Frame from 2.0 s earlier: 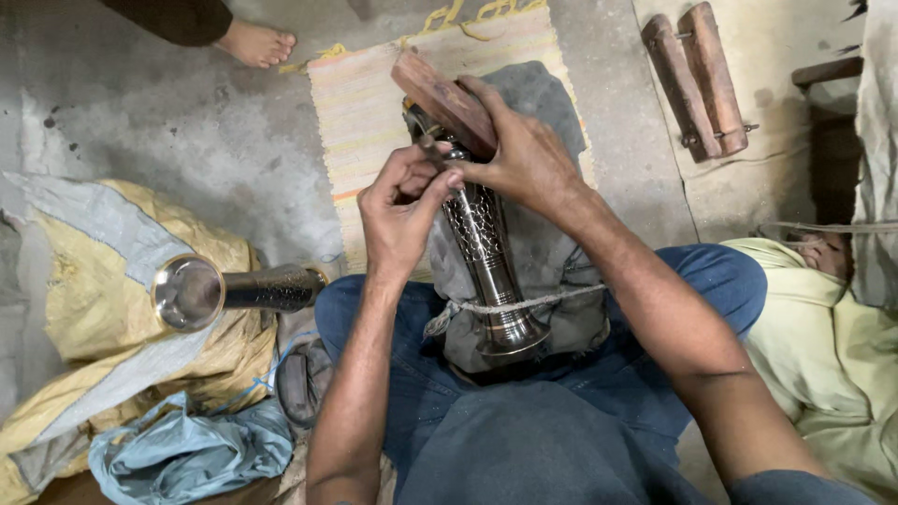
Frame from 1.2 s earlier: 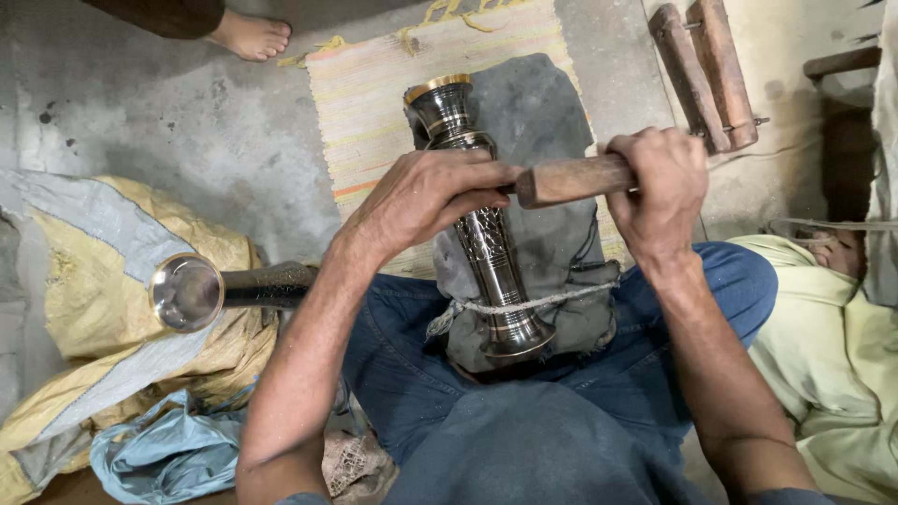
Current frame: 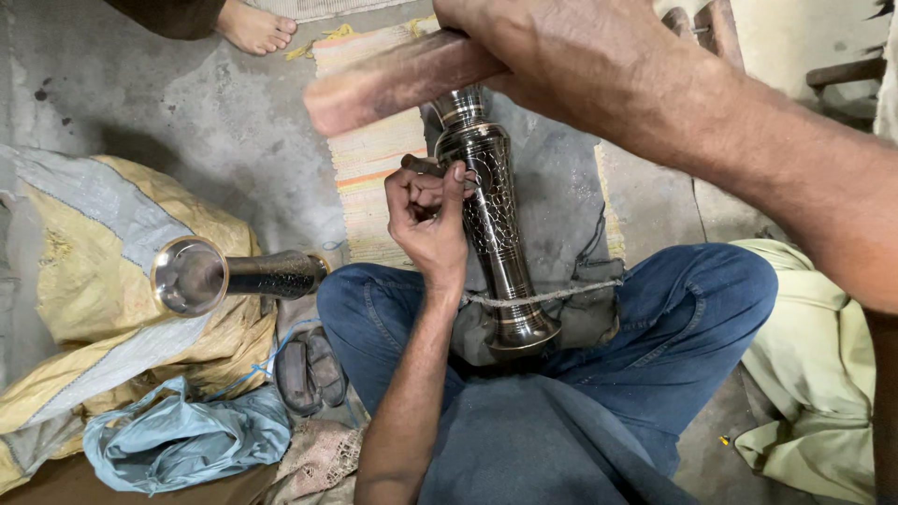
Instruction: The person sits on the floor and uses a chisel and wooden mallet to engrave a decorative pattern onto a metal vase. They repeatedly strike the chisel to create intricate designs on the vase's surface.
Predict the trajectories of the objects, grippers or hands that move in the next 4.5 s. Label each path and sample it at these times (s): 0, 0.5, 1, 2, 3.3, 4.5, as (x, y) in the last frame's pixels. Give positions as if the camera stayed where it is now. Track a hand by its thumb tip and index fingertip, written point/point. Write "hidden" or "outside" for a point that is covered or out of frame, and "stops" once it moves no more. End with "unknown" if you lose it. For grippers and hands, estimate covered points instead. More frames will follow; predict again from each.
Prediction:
wooden mallet stick: (470, 59) (535, 71) (604, 87) (653, 150) (504, 63) (624, 131)
small metal chisel: (435, 170) (460, 160) (500, 135) (540, 163) (447, 167) (529, 144)
left hand: (456, 169)/(431, 172) (472, 164)/(452, 139) (504, 168)/(495, 127) (524, 187)/(544, 153) (466, 170)/(445, 170) (527, 172)/(526, 135)
right hand: (484, 47)/(482, 35) (537, 66)/(545, 43) (594, 122)/(612, 97) (615, 162)/(639, 149) (499, 54)/(511, 39) (596, 140)/(620, 116)

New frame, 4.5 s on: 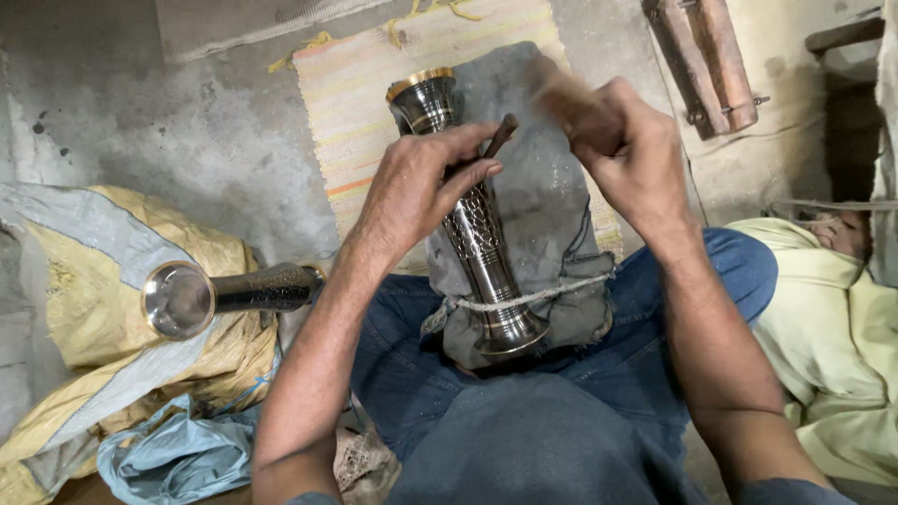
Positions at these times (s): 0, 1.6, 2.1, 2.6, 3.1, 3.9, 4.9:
wooden mallet stick: (595, 121) (502, 43) (442, 79) (444, 101) (550, 60) (594, 133) (590, 99)
small metal chisel: (495, 143) (420, 142) (412, 173) (422, 178) (443, 134) (496, 127) (477, 125)
left hand: (496, 172)/(492, 134) (441, 154)/(416, 132) (432, 168)/(414, 175) (434, 167)/(417, 176) (459, 149)/(437, 124) (491, 158)/(499, 114) (478, 152)/(476, 109)
right hand: (567, 133)/(589, 105) (520, 48)/(521, 25) (444, 46)/(439, 36) (471, 61)/(469, 57) (548, 60)/(546, 32) (582, 143)/(604, 120) (583, 124)/(602, 105)

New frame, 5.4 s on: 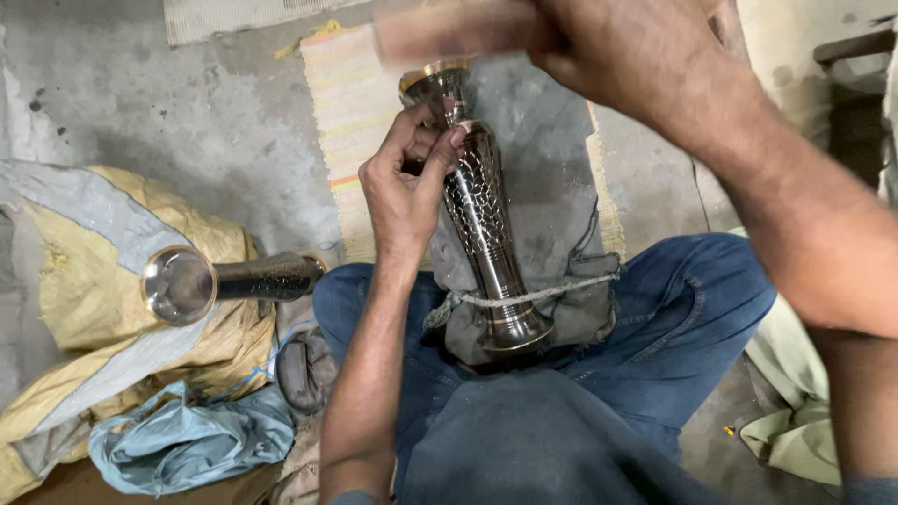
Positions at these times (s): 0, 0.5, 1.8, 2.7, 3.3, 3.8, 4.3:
wooden mallet stick: (533, 25) (428, 85) (501, 53) (586, 119) (598, 104) (531, 18) hidden
small metal chisel: (441, 115) (416, 160) (432, 134) (494, 121) (492, 121) (433, 112) (405, 159)
left hand: (456, 133)/(439, 101) (435, 158)/(406, 150) (452, 139)/(426, 136) (488, 153)/(501, 112) (488, 148)/(495, 106) (449, 128)/(430, 96) (424, 153)/(402, 155)
right hand: (547, 45)/(553, 19) (453, 54)/(436, 33) (529, 16)/(521, 1) (582, 143)/(599, 115) (602, 110)/(620, 93) (540, 41)/(543, 14) unknown

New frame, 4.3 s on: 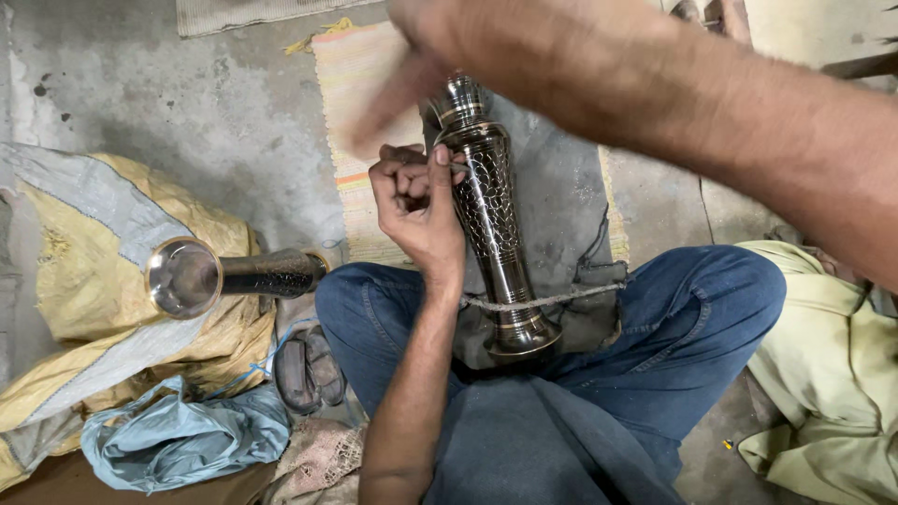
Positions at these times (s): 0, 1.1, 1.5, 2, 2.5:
wooden mallet stick: hidden (572, 45) (599, 97) (621, 174) (502, 110)
small metal chisel: (421, 159) (456, 122) (498, 125) (517, 175) (393, 108)
left hand: (441, 153)/(418, 154) (468, 136)/(454, 101) (495, 155)/(497, 116) (494, 187)/(518, 155) (414, 116)/(401, 92)

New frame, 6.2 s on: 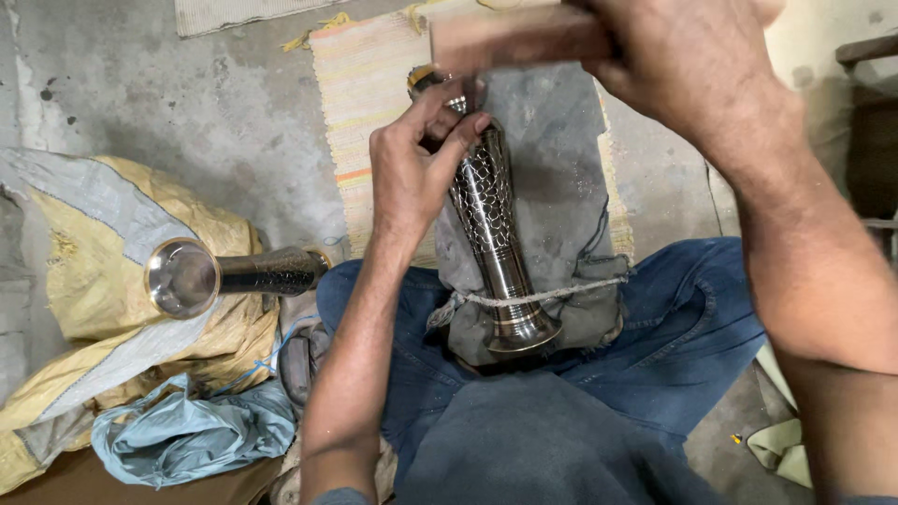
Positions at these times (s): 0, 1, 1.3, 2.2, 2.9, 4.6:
wooden mallet stick: (582, 31) (626, 94) (591, 71) (443, 35) (500, 96) outside
small metal chisel: (470, 105) (504, 119) (475, 109) (419, 137) (370, 206) (437, 99)
left hand: (477, 122)/(463, 87) (499, 148)/(504, 107) (483, 131)/(474, 95) (438, 137)/(420, 135) (376, 201)/(369, 198) (454, 116)/(437, 78)
right hand: (596, 62)/(613, 29) (607, 103)/(633, 87) (608, 90)/(619, 56) (486, 42)/(469, 7) (470, 159)/(465, 40) (543, 16)/outside

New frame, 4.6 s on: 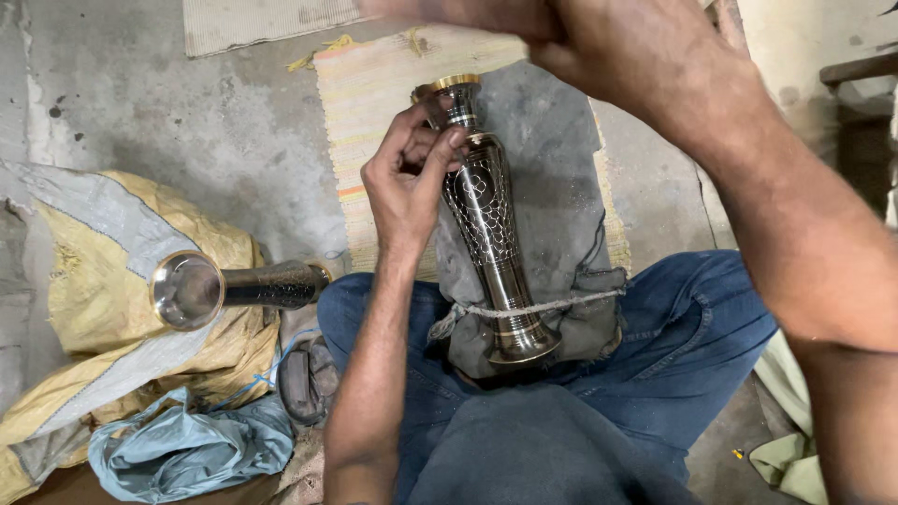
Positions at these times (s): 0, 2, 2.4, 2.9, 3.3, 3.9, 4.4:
wooden mallet stick: (519, 14) hidden hidden (626, 70) (603, 137) (504, 37) (368, 77)
small metal chisel: (439, 119) (419, 135) (455, 117) (488, 131) (495, 161) (416, 136) (408, 158)
left hand: (456, 135)/(439, 99) (439, 144)/(416, 124) (463, 140)/(447, 98) (487, 158)/(488, 110) (497, 182)/(505, 141) (431, 147)/(419, 119) (420, 158)/(403, 141)

